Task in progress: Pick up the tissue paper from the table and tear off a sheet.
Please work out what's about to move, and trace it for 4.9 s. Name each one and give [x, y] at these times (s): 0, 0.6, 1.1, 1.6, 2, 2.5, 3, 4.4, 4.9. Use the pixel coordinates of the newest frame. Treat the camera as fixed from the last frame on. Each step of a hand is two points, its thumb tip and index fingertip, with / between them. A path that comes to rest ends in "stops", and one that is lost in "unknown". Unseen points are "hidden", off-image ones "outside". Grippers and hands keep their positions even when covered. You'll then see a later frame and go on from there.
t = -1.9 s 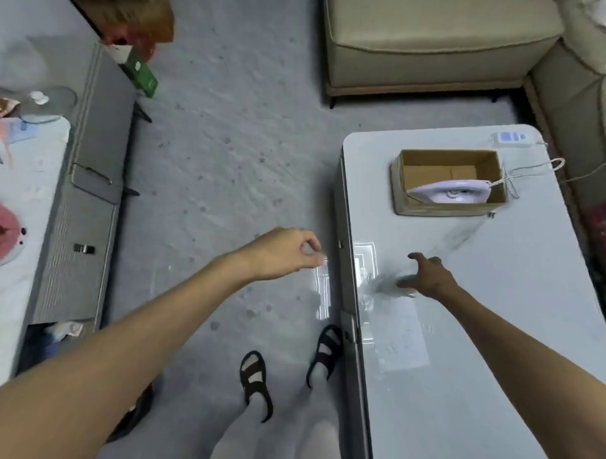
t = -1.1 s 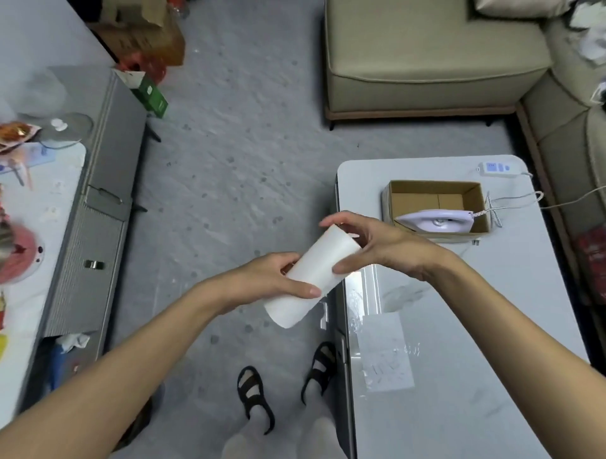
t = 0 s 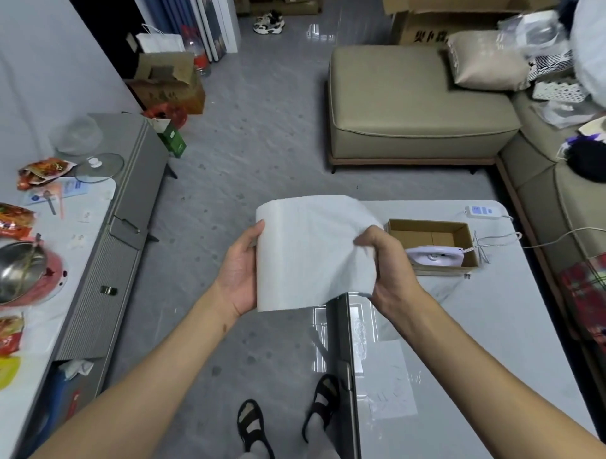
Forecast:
white tissue paper roll: [289, 254] [298, 256] [284, 263] [266, 266] [260, 256] [276, 274] [272, 277] [247, 240] [264, 236]
white tissue sheet: hidden hidden hidden hidden hidden hidden hidden [311, 277] [341, 296]
left hand: [275, 225]/[302, 230] [283, 234]/[305, 241] [301, 244]/[312, 243] [267, 227]/[289, 240] [261, 229]/[284, 238] [289, 251]/[298, 242] [277, 242]/[297, 255] [272, 217]/[263, 218] [279, 218]/[247, 217]
right hand: [351, 240]/[337, 225] [360, 242]/[358, 245] [313, 258]/[317, 219] [314, 250]/[318, 258] [336, 251]/[332, 259] [295, 265]/[291, 261] [319, 264]/[325, 276] [303, 248]/[298, 259] [341, 288]/[356, 301]

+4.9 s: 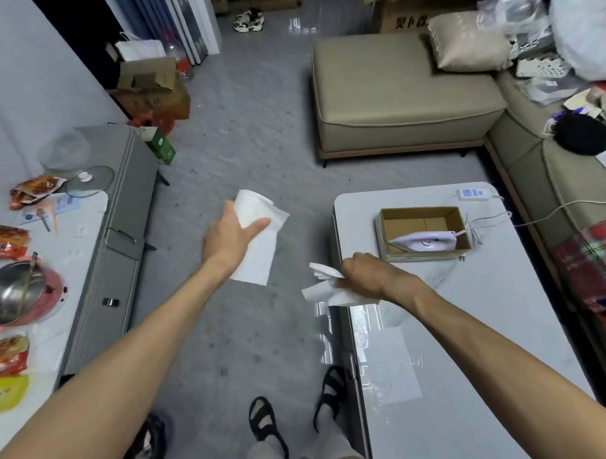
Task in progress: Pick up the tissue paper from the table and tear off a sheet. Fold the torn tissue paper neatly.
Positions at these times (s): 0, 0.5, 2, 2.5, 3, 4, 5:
white tissue paper roll: [254, 237] [325, 235] [379, 278] stops
white tissue sheet: [333, 289] [389, 299] [378, 334] [315, 282] [158, 278] [177, 261] [139, 240]
left hand: [266, 218]/[235, 219] [338, 236]/[321, 222] [350, 306]/[346, 295] [294, 293]/[296, 292] [122, 253]/[141, 258] [156, 259]/[152, 238] [89, 198]/[118, 200]
right hand: [333, 281]/[348, 292] [411, 313]/[411, 313] [375, 328]/[381, 333] [317, 244]/[306, 250] [184, 261]/[182, 261] [214, 255]/[210, 237] [173, 240]/[170, 237]

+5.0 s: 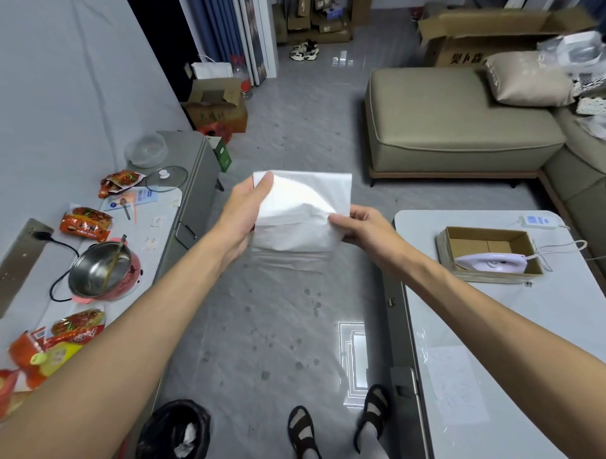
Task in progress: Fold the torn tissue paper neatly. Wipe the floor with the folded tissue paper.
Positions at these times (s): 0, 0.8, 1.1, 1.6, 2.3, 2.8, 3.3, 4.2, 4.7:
white tissue sheet: [299, 216] [317, 259] [324, 252] [318, 245] [299, 237] [295, 216] [312, 116] [321, 43] [321, 80]
left hand: [274, 175]/[286, 181] [297, 242]/[281, 215] [299, 255]/[302, 231] [290, 222]/[291, 226] [277, 227]/[281, 218] [279, 206]/[276, 201] [296, 111]/[298, 105] [291, 32]/[290, 33] [303, 72]/[302, 74]
right hand: [329, 218]/[320, 218] [341, 250]/[350, 222] [347, 260]/[345, 235] [348, 232]/[353, 240] [319, 240]/[316, 229] [309, 208]/[304, 206] [330, 100]/[321, 109] [322, 41]/[323, 46] [327, 76]/[326, 77]

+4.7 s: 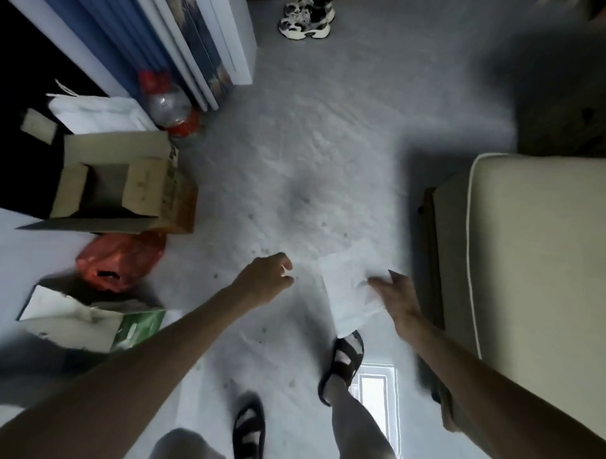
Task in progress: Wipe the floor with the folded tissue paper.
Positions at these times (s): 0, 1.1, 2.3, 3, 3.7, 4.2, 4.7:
white tissue sheet: [353, 286] [332, 221] [335, 223] [341, 221] [335, 205] [331, 238] [331, 256]
left hand: [296, 275]/[292, 266] [293, 230]/[291, 218] [297, 232]/[294, 219] [292, 231]/[291, 221] [274, 229]/[276, 222] [302, 228]/[306, 222] [316, 236]/[319, 225]
right hand: [372, 275]/[368, 275] [324, 223]/[330, 219] [348, 219]/[346, 207] [336, 217]/[340, 217] [330, 198]/[333, 200] [331, 235]/[329, 231] [325, 254]/[324, 248]

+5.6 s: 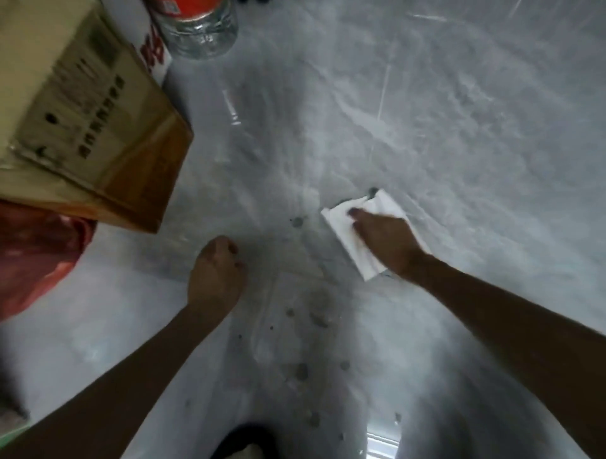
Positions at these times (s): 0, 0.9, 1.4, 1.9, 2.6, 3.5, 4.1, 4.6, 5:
white tissue sheet: [369, 231] [262, 248] [294, 167] [357, 269] [245, 339] [296, 393] [394, 437] outside [266, 409]
left hand: [237, 265]/[233, 254] [214, 280]/[192, 256] [225, 283]/[182, 239] [226, 282]/[186, 239] [133, 357]/[128, 320] [141, 353]/[129, 322] [244, 397]/[253, 345] [242, 364]/[249, 322] [242, 348]/[247, 318]
right hand: [366, 213]/[364, 204] [245, 238]/[239, 239] [270, 164]/[269, 158] [336, 258]/[333, 241] [214, 335]/[219, 307] [289, 384]/[268, 365] [387, 425]/[368, 395] outside/[245, 455] [233, 421]/[224, 400]

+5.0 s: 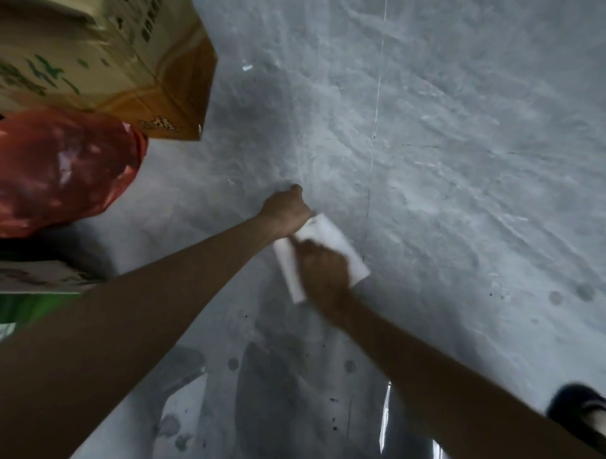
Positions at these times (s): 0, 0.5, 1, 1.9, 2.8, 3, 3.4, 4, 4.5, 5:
white tissue sheet: [320, 256] [311, 261] [505, 256] outside [592, 337] outside [342, 356] [390, 389] [484, 452] outside
left hand: [294, 205]/[292, 189] [236, 232]/[244, 209] [363, 246]/[367, 208] [480, 265]/[471, 227] [472, 256]/[471, 220] [427, 232]/[434, 211] [309, 239]/[310, 218] [344, 266]/[357, 237] [417, 277]/[430, 249] [459, 318]/[465, 283]
right hand: [294, 266]/[284, 256] [290, 265]/[269, 254] [463, 256]/[464, 226] outside [588, 319]/[561, 301] outside [352, 308]/[330, 297] [395, 360]/[371, 360] [470, 438]/[434, 419] outside/[501, 436]

